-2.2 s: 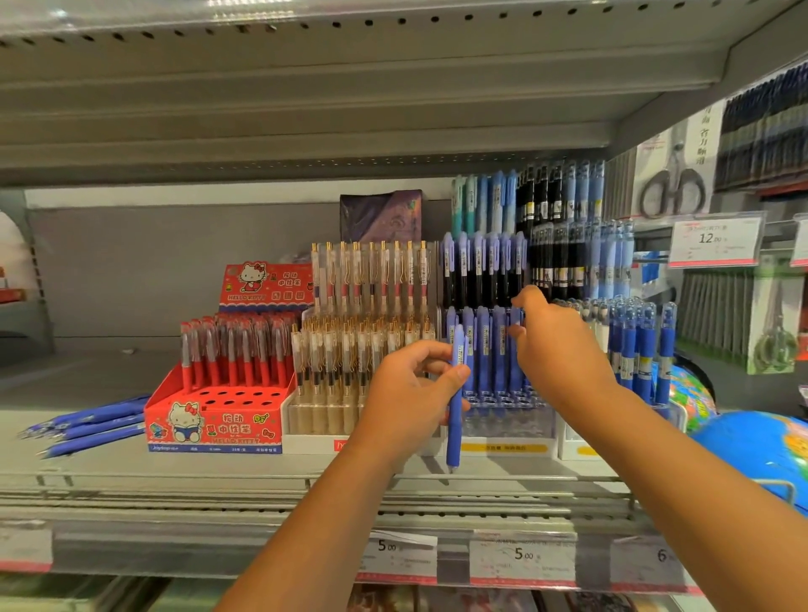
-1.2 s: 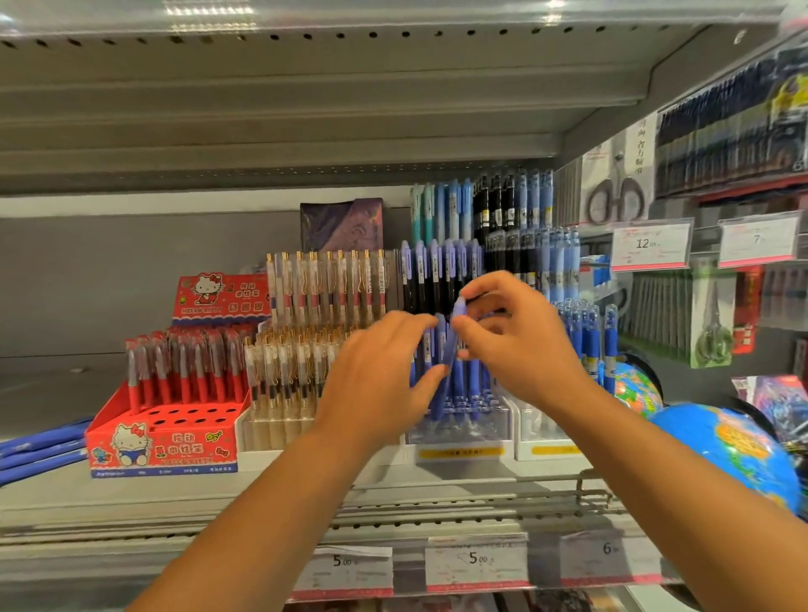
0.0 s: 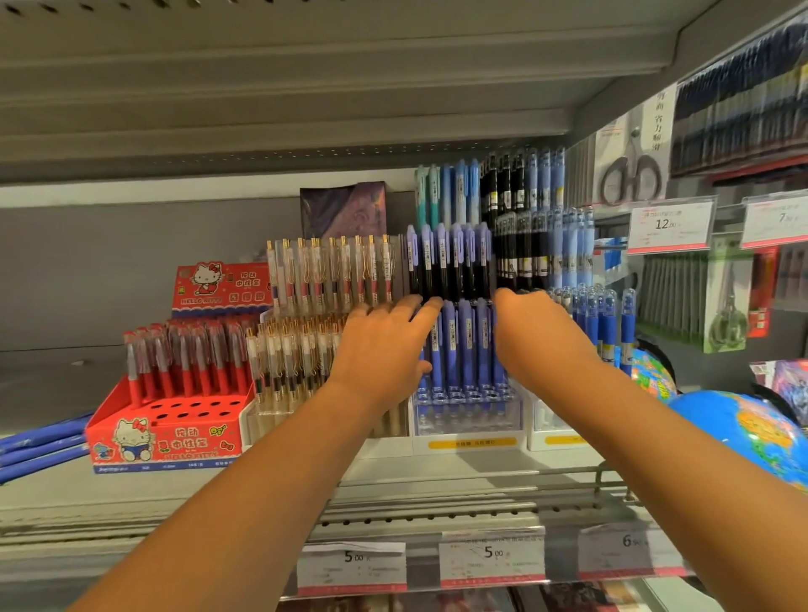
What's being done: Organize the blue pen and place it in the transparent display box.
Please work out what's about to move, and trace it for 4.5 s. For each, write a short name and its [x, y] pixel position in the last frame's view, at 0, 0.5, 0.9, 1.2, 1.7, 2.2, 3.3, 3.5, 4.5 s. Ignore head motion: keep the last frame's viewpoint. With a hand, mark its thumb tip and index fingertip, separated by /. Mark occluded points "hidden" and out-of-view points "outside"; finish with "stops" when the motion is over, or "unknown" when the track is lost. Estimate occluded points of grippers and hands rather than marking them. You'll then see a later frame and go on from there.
bunch of blue gel pens: [40, 444] [40, 444] [40, 444] [40, 444] [40, 444] [11, 438] outside outside [346, 325]
blue gel pen: [42, 462] [42, 462] [42, 462] [42, 462] [42, 462] [20, 469] outside [1, 365] [445, 324]
left hand: [434, 358]/[436, 284] [388, 350]/[385, 308] [187, 391]/[195, 355] [69, 412]/[75, 382] [58, 439]/[63, 412] [73, 443]/[60, 433] [13, 347]/outside outside [383, 348]/[380, 344]
right hand: [524, 327]/[505, 316] [403, 346]/[403, 325] [329, 348]/[330, 328] [158, 372]/[151, 356] [47, 392]/[52, 385] [65, 444]/[71, 451] [18, 371]/[20, 352] [54, 355]/[25, 334] [448, 318]/[457, 283]

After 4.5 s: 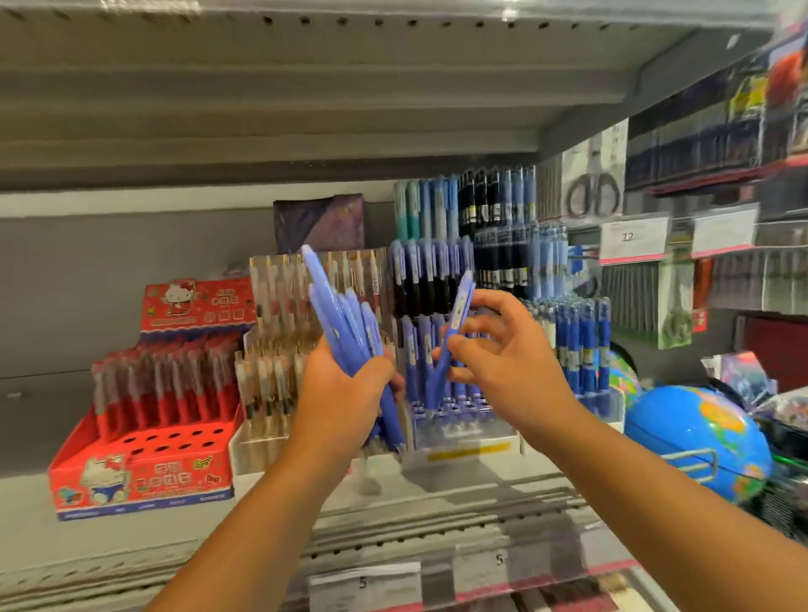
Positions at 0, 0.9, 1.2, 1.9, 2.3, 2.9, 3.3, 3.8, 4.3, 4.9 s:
bunch of blue gel pens: [355, 347] [395, 374] [387, 375] [388, 379] [371, 374] [381, 376] [391, 378] stops
blue gel pen: [449, 341] [433, 365] [424, 372] hidden hidden hidden hidden hidden hidden hidden
blue gel pen: hidden hidden hidden [414, 388] [430, 388] [448, 357] [437, 363] [430, 368] stops
blue gel pen: hidden hidden hidden hidden hidden hidden hidden hidden [423, 384] [470, 340]
left hand: [384, 365]/[382, 363] [394, 374]/[397, 346] [394, 375]/[394, 347] [416, 380]/[417, 370] [395, 368]/[397, 356] [406, 367]/[398, 344] [416, 370]/[403, 339] [414, 371]/[404, 344] [419, 372]/[410, 357] [414, 369]/[405, 361]
right hand: [449, 334]/[457, 299] [417, 359]/[415, 303] [415, 348]/[407, 318] [407, 359]/[409, 342] [437, 337]/[428, 321] [461, 315]/[453, 290] [443, 332]/[440, 316] [429, 339]/[431, 339] [433, 345]/[422, 356] [485, 301]/[474, 295]

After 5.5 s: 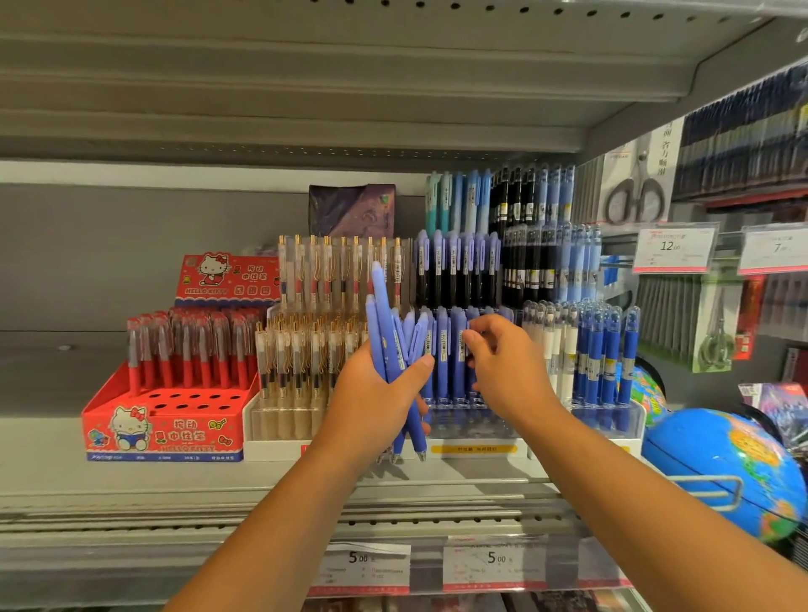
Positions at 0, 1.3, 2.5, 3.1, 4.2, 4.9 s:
blue gel pen: hidden [445, 371] [475, 357] stops
blue gel pen: hidden hidden hidden hidden [474, 338] [491, 350]
left hand: [427, 357]/[417, 357] [420, 362]/[419, 365] [418, 350]/[416, 348] [429, 354]/[421, 364] [425, 351]/[424, 343] [426, 351]/[423, 338]
right hand: [466, 326]/[462, 326] [460, 334]/[453, 322] [483, 331]/[481, 308] [482, 329]/[484, 297] [489, 290]/[494, 275] [495, 317]/[498, 298]

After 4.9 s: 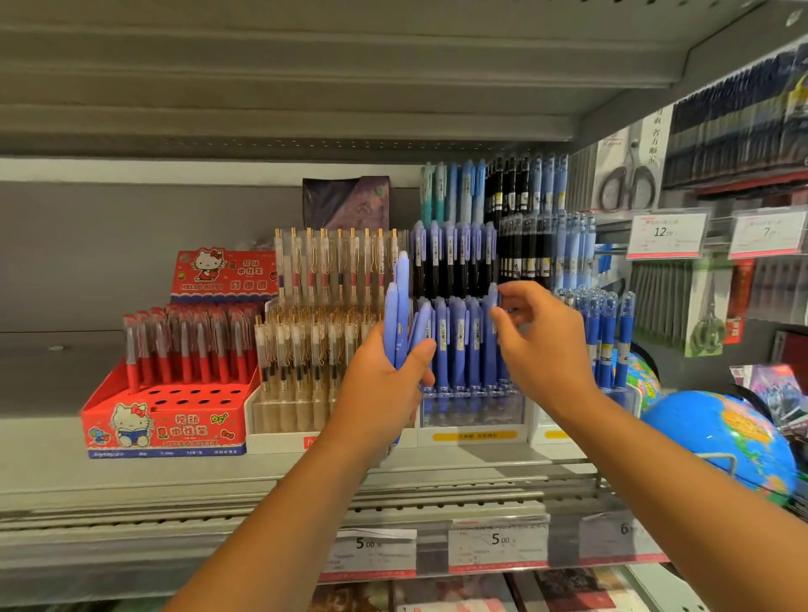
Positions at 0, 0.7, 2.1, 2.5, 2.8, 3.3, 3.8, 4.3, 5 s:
bunch of blue gel pens: [403, 343] [400, 344] [397, 333] [401, 331] [400, 333] [401, 334] [394, 338] [377, 325] [386, 327]
blue gel pen: hidden hidden [497, 320] [509, 327] [504, 345] [506, 346] hidden hidden hidden
blue gel pen: hidden hidden hidden hidden hidden hidden [409, 354] [436, 334] [441, 337]
left hand: [426, 339]/[423, 327] [413, 335]/[420, 343] [411, 332]/[418, 318] [414, 334]/[424, 326] [413, 334]/[424, 331] [413, 340]/[427, 338] [414, 331]/[424, 306] [398, 325]/[417, 330] [396, 329]/[408, 324]
right hand: [494, 305]/[496, 286] [496, 321]/[499, 313] [504, 271]/[514, 257] [510, 285]/[520, 267] [502, 313]/[515, 308] [523, 327]/[526, 323] [426, 322]/[419, 312] [454, 294]/[459, 285] [444, 296]/[458, 288]

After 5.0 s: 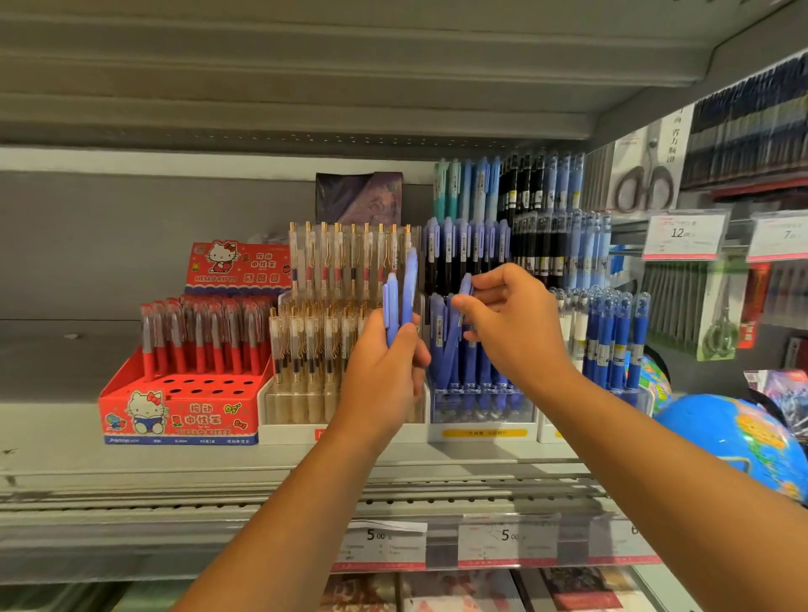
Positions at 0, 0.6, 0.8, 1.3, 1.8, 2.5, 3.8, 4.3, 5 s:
bunch of blue gel pens: [400, 322] [402, 319] [402, 319] [424, 337] hidden hidden hidden hidden hidden
blue gel pen: [453, 333] [440, 345] [439, 346] [440, 346] [441, 346] [441, 346] hidden hidden hidden
blue gel pen: hidden hidden hidden [445, 325] [476, 322] [465, 336] hidden hidden hidden
blue gel pen: hidden hidden hidden hidden [398, 333] [421, 362] [449, 376] [501, 325] [474, 341]
left hand: [409, 324]/[422, 319] [411, 317]/[426, 312] [412, 318]/[427, 312] [438, 335]/[462, 322] [415, 324]/[432, 333] [432, 325]/[450, 323] [465, 365]/[461, 322] [468, 340]/[466, 273] [470, 361]/[463, 287]
right hand: [458, 293]/[472, 285] [438, 319]/[453, 311] [443, 319]/[448, 307] [445, 298]/[446, 278] [487, 286]/[503, 262] [466, 308]/[475, 283] [453, 342]/[470, 320] [509, 294]/[516, 267] [469, 325]/[477, 307]

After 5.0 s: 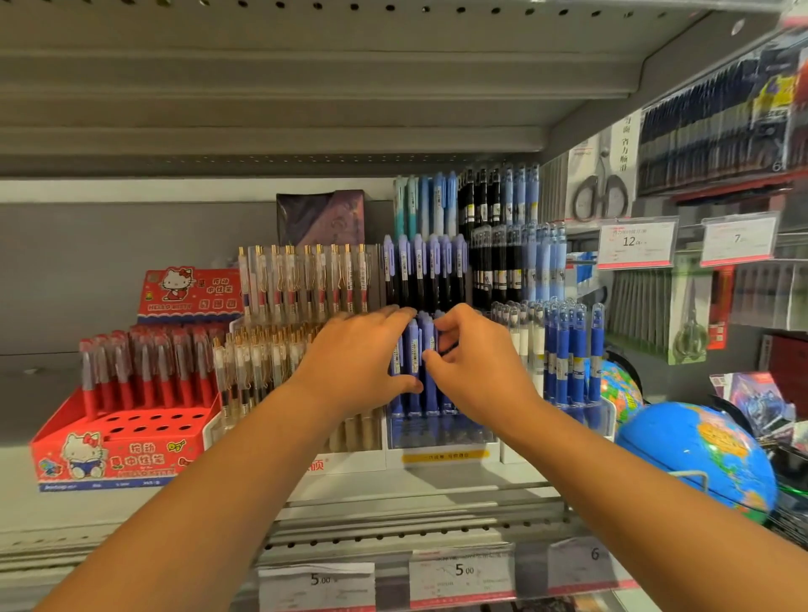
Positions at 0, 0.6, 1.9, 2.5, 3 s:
left hand: [427, 382]/[418, 306] [441, 372]/[443, 302] [347, 383]/[353, 353] [226, 399]/[227, 373] [79, 424]/[75, 435]
right hand: [423, 345]/[431, 326] [447, 342]/[448, 293] [414, 390]/[438, 320] [297, 387]/[344, 329] [171, 444]/[170, 409]

